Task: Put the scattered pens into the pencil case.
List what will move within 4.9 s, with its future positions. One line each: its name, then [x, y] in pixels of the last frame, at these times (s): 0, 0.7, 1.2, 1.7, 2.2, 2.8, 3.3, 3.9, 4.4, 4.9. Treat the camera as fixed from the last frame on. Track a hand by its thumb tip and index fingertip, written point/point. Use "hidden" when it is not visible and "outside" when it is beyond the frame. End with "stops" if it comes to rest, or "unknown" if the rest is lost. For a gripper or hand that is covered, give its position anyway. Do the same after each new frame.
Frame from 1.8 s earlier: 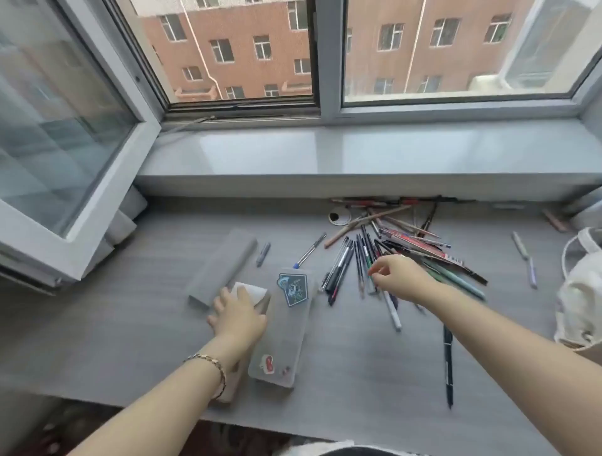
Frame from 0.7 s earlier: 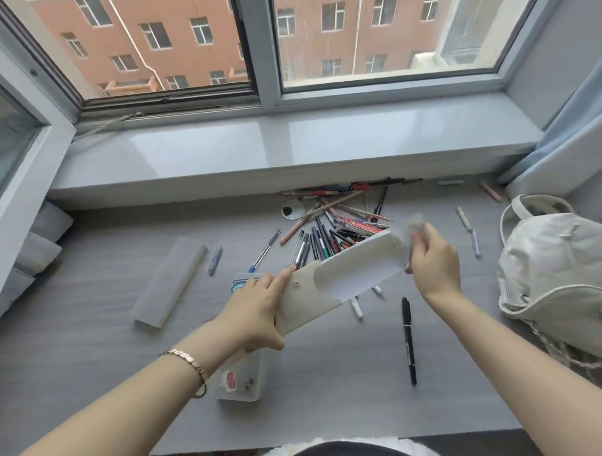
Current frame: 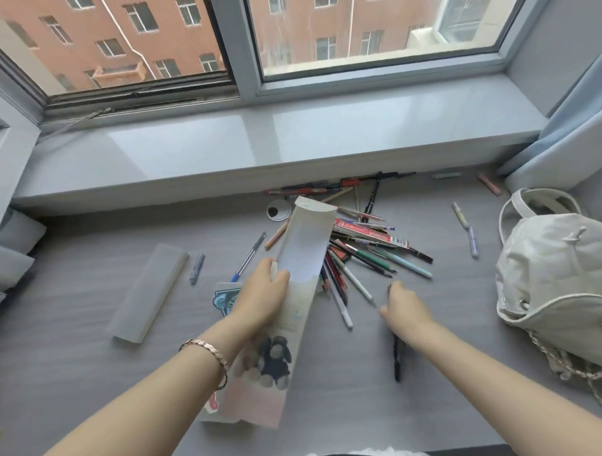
pencil case with sheep picture: [285, 315] [286, 307] [310, 328] [323, 335] [302, 318] [298, 309] [294, 312] [319, 310] [321, 322] [324, 337]
black marker: [396, 340] [363, 255] [353, 229] [348, 254] [321, 248] [319, 242] [316, 244] [353, 236] [355, 264] [355, 278]
black marker: hidden hidden [374, 216] [366, 263] [330, 252] [326, 247] [324, 248] [361, 240] [361, 269] [364, 279]
red pen refill packet: [376, 237] [376, 237] [376, 237] [376, 237] [370, 223] [386, 203] [376, 224] [341, 241] [371, 223] [355, 252]
pale lilac pen: hidden hidden hidden hidden hidden [370, 234] [363, 228] [338, 244] [345, 264] [343, 280]
left hand: [282, 269]/[284, 270] [281, 258]/[283, 256] [319, 274]/[327, 267] [326, 276]/[336, 267] [298, 262]/[298, 254] [292, 259]/[296, 255] [291, 260]/[294, 256] [319, 260]/[319, 244] [321, 275]/[327, 263] [328, 286]/[335, 277]
right hand: [388, 305]/[392, 295] [358, 237]/[345, 210] [385, 186]/[413, 153] [376, 215]/[377, 217] [375, 217]/[366, 212] [390, 219]/[388, 210] [372, 239]/[381, 241] [326, 261]/[342, 270] [376, 211]/[364, 212] [359, 242]/[369, 238]

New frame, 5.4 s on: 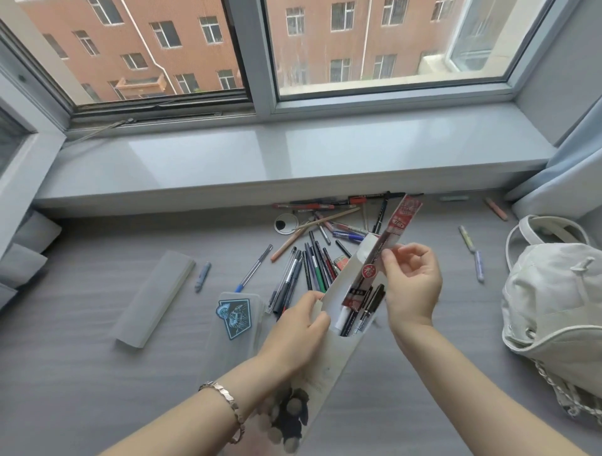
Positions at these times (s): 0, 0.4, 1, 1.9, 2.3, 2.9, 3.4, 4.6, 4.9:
pencil case with sheep picture: [320, 362] [306, 373] [290, 372] [226, 328] [261, 346] [285, 349] [290, 320] [311, 344] [313, 347]
black marker: [357, 312] hidden hidden [246, 267] hidden hidden hidden hidden hidden
black marker: [371, 308] hidden hidden [255, 263] hidden hidden hidden hidden hidden
red pen refill packet: [380, 254] [349, 301] [313, 307] [229, 260] [281, 274] [298, 281] [293, 250] [320, 267] [318, 269]
pale lilac pen: [343, 315] hidden hidden [238, 273] hidden hidden hidden hidden hidden
bunch of dark pens: [286, 281] [286, 281] [286, 281] [297, 282] [302, 271] [314, 287] [307, 259] hidden hidden
light teal pen: [413, 288] [413, 288] [413, 288] [413, 288] [413, 288] [413, 288] [388, 271] [352, 264] [357, 255]
blue gel pen: [356, 237] [356, 237] [356, 237] [356, 237] [356, 237] [356, 237] [356, 237] [353, 255] [336, 289]
left hand: [323, 310]/[333, 299] [323, 312]/[328, 295] [300, 312]/[305, 305] [220, 277]/[218, 268] [272, 296]/[279, 285] [293, 294]/[299, 293] [287, 267]/[293, 265] [315, 298]/[319, 286] [314, 298]/[323, 291]
right hand: [382, 251]/[396, 249] [347, 308]/[353, 244] [326, 296]/[319, 293] [302, 289]/[291, 289] [284, 262]/[287, 267] [309, 273]/[309, 264] [392, 275]/[388, 266] [351, 227]/[352, 220] [344, 240]/[336, 236]

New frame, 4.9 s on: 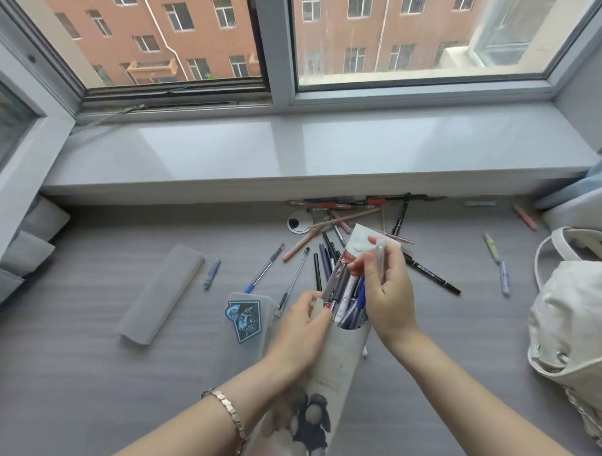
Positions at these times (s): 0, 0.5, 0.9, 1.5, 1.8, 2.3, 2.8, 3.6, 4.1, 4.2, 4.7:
pencil case with sheep picture: [329, 362] [337, 363] [311, 356] [220, 318] [211, 305] [204, 309] [258, 327] [307, 352] [291, 306] [284, 296] [266, 300]
red pen refill packet: [337, 277] [342, 281] [312, 277] [202, 253] [194, 243] [186, 245] [264, 251] [279, 236] [287, 227] [279, 221] [267, 227]
bunch of dark pens: hidden hidden hidden [224, 254] [214, 245] [205, 245] hidden hidden hidden hidden hidden
light teal pen: [380, 265] [379, 280] [322, 294] [215, 260] [205, 251] [196, 253] [269, 275] [280, 256] [287, 245] [277, 238] [264, 245]
blue gel pen: [357, 303] [310, 281] [278, 267] [239, 249] [231, 241] [223, 241] [298, 267] [311, 250] [319, 240] [309, 232] [296, 240]
clear pen with black tip: [293, 282] [293, 282] [293, 282] [295, 288] [282, 277] [267, 268] [296, 220] [322, 284] hidden hidden hidden
clear ballpoint pen with blue cap: [264, 268] [264, 268] [264, 268] [264, 268] [264, 268] [274, 254] [284, 228] [315, 281] [280, 240] [271, 234] [258, 240]
clear red pen: [390, 236] [390, 236] [390, 236] [390, 236] [390, 236] [390, 236] [390, 236] [390, 236] [372, 232] [371, 233] [386, 252]
left hand: [332, 310]/[341, 302] [337, 306]/[344, 303] [308, 300]/[315, 295] [201, 271]/[205, 268] [194, 263]/[198, 259] [185, 265]/[188, 260] [259, 273]/[265, 271] [311, 293]/[319, 297] [275, 253]/[287, 255] [266, 246]/[278, 248] [252, 254]/[264, 254]
right hand: [368, 249]/[359, 244] [394, 234]/[395, 232] [331, 286]/[318, 270] [304, 294]/[297, 290] [292, 283]/[281, 281] [261, 270]/[257, 271] [287, 209]/[293, 175] [323, 263]/[327, 251] [366, 219]/[359, 211] [371, 228]/[366, 216] [377, 249]/[379, 256]

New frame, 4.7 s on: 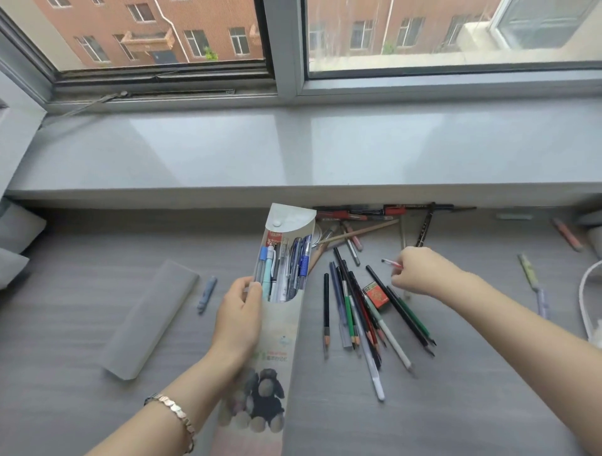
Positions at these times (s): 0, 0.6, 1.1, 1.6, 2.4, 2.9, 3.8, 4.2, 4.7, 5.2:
pencil case with sheep picture: [270, 338] [302, 362] [328, 383] [340, 413] [345, 373] [332, 331] [313, 445] outside outside outside
red pen refill packet: [271, 249] [312, 264] [347, 277] [371, 289] [369, 262] [342, 239] hidden hidden hidden [352, 323]
light teal pen: [268, 273] [306, 291] [341, 302] [355, 324] [358, 292] [336, 262] [331, 353] hidden hidden hidden
blue gel pen: [305, 262] [346, 287] hidden hidden [397, 310] [374, 267] hidden hidden hidden [373, 393]
clear ballpoint pen with blue cap: [261, 264] [299, 281] [332, 294] [350, 310] [350, 284] [330, 256] [323, 341] hidden hidden hidden
clear red pen: [404, 267] [403, 274] [401, 282] [377, 306] [373, 300] [354, 270] hidden hidden hidden [352, 356]
black marker: hidden [442, 288] [384, 272] [360, 318] [363, 290] [342, 261] [336, 337] [334, 337] stops
black marker: [424, 228] [424, 228] [424, 228] [424, 228] [424, 228] [432, 237] [369, 344] [346, 374] [339, 376] [341, 361]
left hand: [253, 282]/[267, 282] [292, 299]/[308, 299] [324, 312]/[341, 314] [339, 327]/[351, 350] [343, 299]/[357, 314] [321, 271]/[335, 273] [313, 366]/[332, 368] [319, 391]/[335, 392] [315, 390]/[327, 381] [309, 372]/[330, 374]
right hand: [398, 272]/[400, 279] [441, 288]/[444, 287] [419, 245]/[425, 223] [358, 310]/[392, 266] [394, 258]/[390, 252] [437, 235]/[425, 228] [345, 360]/[369, 302] [341, 406]/[353, 315] [342, 373]/[360, 341] [387, 356]/[379, 337]

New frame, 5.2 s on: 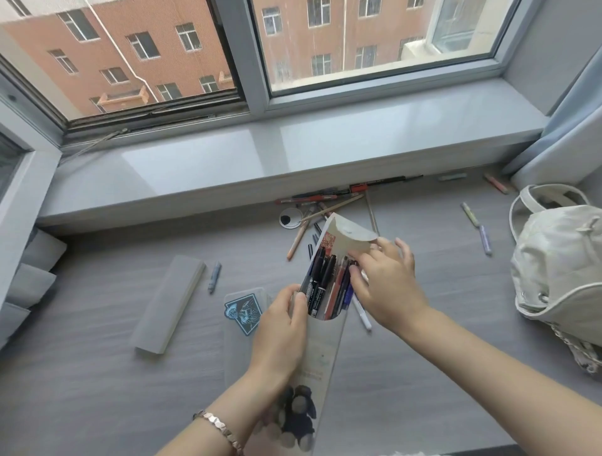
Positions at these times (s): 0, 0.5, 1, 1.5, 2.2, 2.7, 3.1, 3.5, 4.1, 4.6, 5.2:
pencil case with sheep picture: [310, 348] [307, 360] [315, 347] [326, 296] [332, 300] [319, 306] [329, 320] [332, 322] [318, 335] [316, 327] [330, 306]
red pen refill packet: [325, 249] [344, 263] [362, 277] [361, 256] [360, 269] [360, 278] [370, 300] hidden hidden hidden hidden
blue gel pen: [348, 295] [357, 315] [373, 315] [370, 289] hidden hidden hidden hidden hidden hidden hidden
clear red pen: [336, 290] [342, 309] [355, 310] hidden hidden hidden hidden hidden hidden hidden hidden
black marker: [316, 277] [324, 292] [337, 295] hidden hidden hidden hidden hidden hidden hidden hidden
black marker: [324, 284] [331, 300] [346, 300] hidden hidden hidden hidden hidden hidden hidden hidden
left hand: [300, 290]/[315, 290] [310, 302]/[326, 307] [337, 321]/[310, 276] [310, 341]/[277, 288] [316, 331]/[286, 281] [298, 338]/[275, 281] [299, 355]/[286, 290] [313, 355]/[303, 287] [303, 359]/[293, 294] [289, 356]/[299, 297] [297, 298]/[323, 276]
right hand: [353, 266]/[351, 265] [357, 264]/[374, 222] [403, 255]/[392, 280] [418, 243]/[400, 274] [336, 295]/[350, 253] [387, 259]/[390, 231] [405, 257]/[432, 286] [377, 274]/[393, 307] [403, 319]/[371, 305] [365, 315]/[353, 305] [388, 303]/[386, 296]

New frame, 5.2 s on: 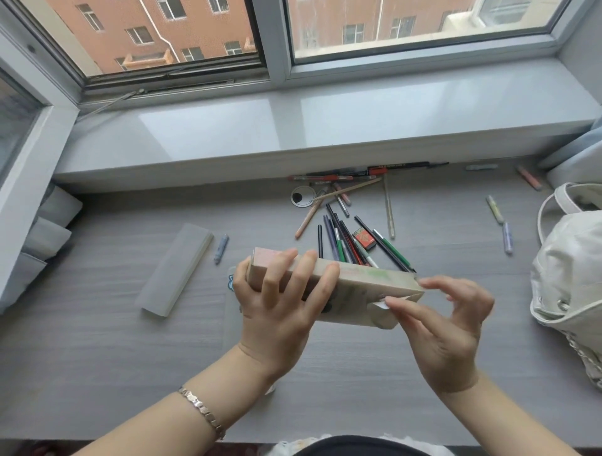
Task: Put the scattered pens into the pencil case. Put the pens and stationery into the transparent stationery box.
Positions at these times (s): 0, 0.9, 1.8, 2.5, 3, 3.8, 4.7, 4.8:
pencil case with sheep picture: [329, 291] [311, 304] [194, 334] stops
transparent stationery box with stickers: [252, 331] [252, 331] [252, 331] [316, 314] [328, 338] [332, 313] [234, 303] [238, 292]
left hand: [299, 279]/[327, 259] [277, 307]/[298, 274] [221, 315]/[169, 307] [311, 303]/[314, 293] [315, 336]/[329, 307] [260, 327]/[283, 299] [174, 226]/[179, 256] [166, 229]/[169, 250]
right hand: [393, 293]/[391, 286] [348, 308]/[340, 284] [311, 283]/[305, 273] [303, 299]/[299, 273] [307, 349]/[315, 279] [353, 294]/[318, 300] [246, 236]/[241, 257] [246, 251]/[257, 247]

